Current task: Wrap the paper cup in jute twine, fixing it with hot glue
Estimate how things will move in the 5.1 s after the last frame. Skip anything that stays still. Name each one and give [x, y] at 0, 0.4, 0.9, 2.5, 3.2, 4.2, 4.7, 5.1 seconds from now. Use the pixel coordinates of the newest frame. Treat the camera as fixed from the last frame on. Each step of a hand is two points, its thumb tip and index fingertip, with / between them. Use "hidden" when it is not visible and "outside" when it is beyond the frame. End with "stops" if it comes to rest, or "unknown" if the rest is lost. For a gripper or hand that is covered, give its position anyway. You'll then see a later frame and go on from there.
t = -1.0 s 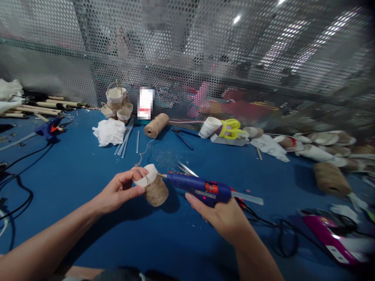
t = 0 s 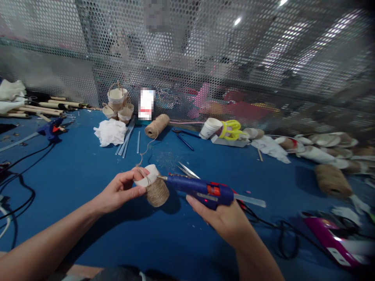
twine-wrapped paper cup: [155, 187] [155, 188] [155, 188] [155, 188] [155, 194] [158, 204] [159, 205] [158, 208]
blue hot glue gun: [205, 191] [203, 189] [204, 189] [203, 158] [207, 167] stops
jute twine strand: [144, 154] [144, 154] [144, 154] [144, 154] [151, 155] [170, 158] stops
left hand: [145, 188]/[141, 192] [145, 189]/[141, 193] [145, 189]/[141, 194] [147, 191]/[141, 193] [150, 192]/[145, 194] [147, 198]/[143, 198] [146, 200]/[143, 200] [144, 202]/[140, 202]
right hand: [188, 197]/[186, 196] [188, 195]/[191, 203] [189, 195]/[188, 199] [202, 158]/[203, 156] [159, 166]/[159, 171] [168, 178]/[169, 181] [168, 179]/[168, 182] [167, 181]/[168, 182]

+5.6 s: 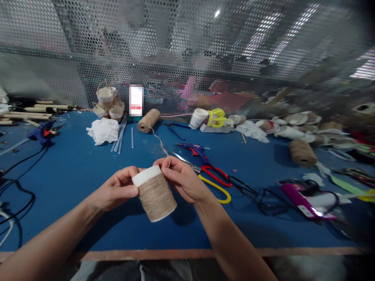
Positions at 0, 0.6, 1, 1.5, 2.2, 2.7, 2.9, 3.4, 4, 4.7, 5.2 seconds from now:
twine-wrapped paper cup: [155, 194] [151, 190] [149, 191] [150, 191] [154, 189] [155, 186] [154, 184] [150, 176] [149, 173] stops
blue hot glue gun: [196, 151] [196, 151] [196, 151] [196, 151] [196, 151] [196, 149] [196, 150] [193, 154] [187, 176] [187, 179] [190, 177]
jute twine strand: [162, 146] [161, 145] [159, 146] [156, 147] [153, 149] [143, 146] stops
left hand: [138, 189]/[137, 186] [147, 192]/[148, 181] [149, 193]/[148, 185] [150, 192]/[147, 188] [154, 183]/[146, 184] [149, 178]/[140, 180] [150, 178]/[141, 180] [145, 171]/[138, 174] stops
right hand: [161, 169]/[166, 171] [161, 174]/[166, 174] [158, 175]/[164, 177] [157, 178]/[162, 179] [159, 167]/[158, 165] [199, 144]/[201, 142] [195, 144]/[196, 143] [181, 161]/[181, 165] [174, 183]/[178, 190] [175, 188]/[175, 184] [177, 189]/[176, 185]

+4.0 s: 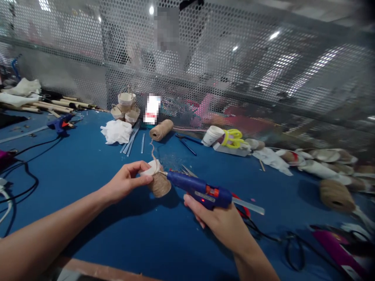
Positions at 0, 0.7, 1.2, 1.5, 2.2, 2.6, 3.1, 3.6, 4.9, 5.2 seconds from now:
blue hot glue gun: [202, 191] [201, 196] [204, 195] [202, 195] [209, 195] [207, 199] [209, 196] [212, 195] [210, 196] [205, 198]
right hand: [185, 197]/[188, 207] [185, 204]/[184, 199] [187, 205]/[184, 201] [190, 208]/[186, 202] [192, 203]/[194, 215] [191, 206]/[193, 212] [191, 204]/[188, 203] [193, 201]/[192, 206] [190, 204]/[196, 215] [187, 206]/[187, 208]

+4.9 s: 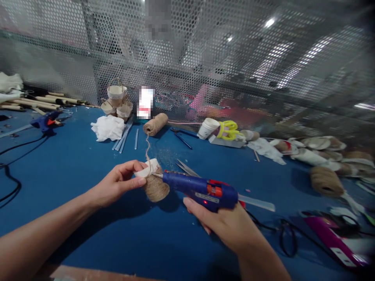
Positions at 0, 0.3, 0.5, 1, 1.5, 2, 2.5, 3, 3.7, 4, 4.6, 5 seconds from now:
twine-wrapped paper cup: [155, 182] [153, 181] [152, 180] [155, 181] [153, 180] [153, 182] [151, 184] [159, 200] [159, 197] [158, 196] [160, 198] [160, 198]
blue hot glue gun: [204, 191] [200, 193] [199, 192] [206, 176] [207, 155] [205, 157] [204, 160] [201, 164] stops
jute twine strand: [148, 147] [148, 147] [148, 147] [148, 147] [148, 147] [148, 147] [161, 149] [176, 156] [174, 155] [174, 154] [172, 154] [170, 155]
left hand: [146, 179]/[140, 181] [147, 178]/[141, 181] [148, 178]/[140, 180] [146, 179]/[140, 181] [149, 180]/[141, 182] [149, 185]/[144, 185] [150, 188]/[146, 187] [152, 195]/[144, 193] [151, 192]/[144, 191] [153, 192]/[145, 191] [151, 191]/[145, 192] [151, 194]/[145, 193]
right hand: [185, 200]/[191, 211] [181, 202]/[182, 203] [182, 202]/[185, 207] [189, 182]/[194, 196] [202, 155]/[201, 158] [163, 150]/[172, 162] [159, 157]/[167, 166] [176, 169]/[180, 174] [174, 171]/[177, 176] [172, 173]/[176, 175] [170, 172]/[173, 174] [168, 172]/[172, 175]

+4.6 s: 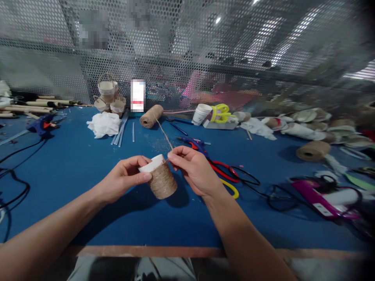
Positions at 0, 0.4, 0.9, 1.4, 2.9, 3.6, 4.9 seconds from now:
twine-wrapped paper cup: [160, 178] [160, 178] [160, 177] [159, 178] [156, 177] [157, 177] [140, 155]
jute twine strand: [167, 138] [165, 139] [164, 140] [162, 139] [155, 142] [156, 141] [151, 132]
left hand: [152, 174]/[147, 176] [151, 175]/[146, 175] [150, 174]/[146, 175] [150, 171]/[146, 173] [155, 177]/[148, 173] [158, 177]/[151, 173] [132, 148]/[125, 154]
right hand: [167, 155]/[170, 157] [166, 156]/[170, 159] [164, 155]/[168, 159] [165, 156]/[168, 159] [156, 164]/[161, 167] [157, 163]/[161, 165] [151, 120]/[155, 116]

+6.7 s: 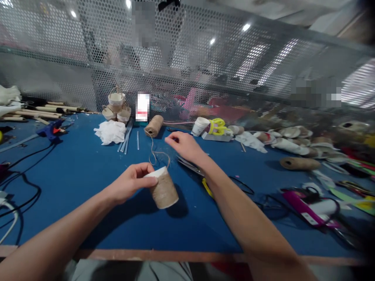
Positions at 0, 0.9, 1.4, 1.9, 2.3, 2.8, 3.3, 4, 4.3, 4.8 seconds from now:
twine-wrapped paper cup: [162, 188] [166, 193] [166, 196] [164, 201] [168, 199] [165, 202] [169, 193] [166, 188] [165, 186] [167, 185]
blue hot glue gun: [197, 155] [197, 155] [197, 155] [197, 155] [197, 155] [197, 155] [197, 155] [197, 155] [196, 155] [205, 155]
jute twine strand: [160, 153] [167, 158] [167, 158] [165, 161] [167, 157] [165, 161] [167, 156] [151, 155] stops
left hand: [160, 180]/[151, 180] [166, 187]/[157, 188] [165, 188]/[156, 187] [167, 190]/[157, 192] [164, 184]/[158, 191] [166, 195]/[161, 193] [151, 159]/[146, 171] [163, 185]/[154, 187] stops
right hand: [166, 140]/[165, 146] [171, 172]/[173, 176] [171, 175]/[174, 177] [165, 186]/[167, 180] [170, 182]/[172, 177] [166, 188]/[167, 180] [173, 177]/[173, 172] [192, 151]/[191, 149] [195, 150]/[196, 149] [194, 161]/[193, 163]

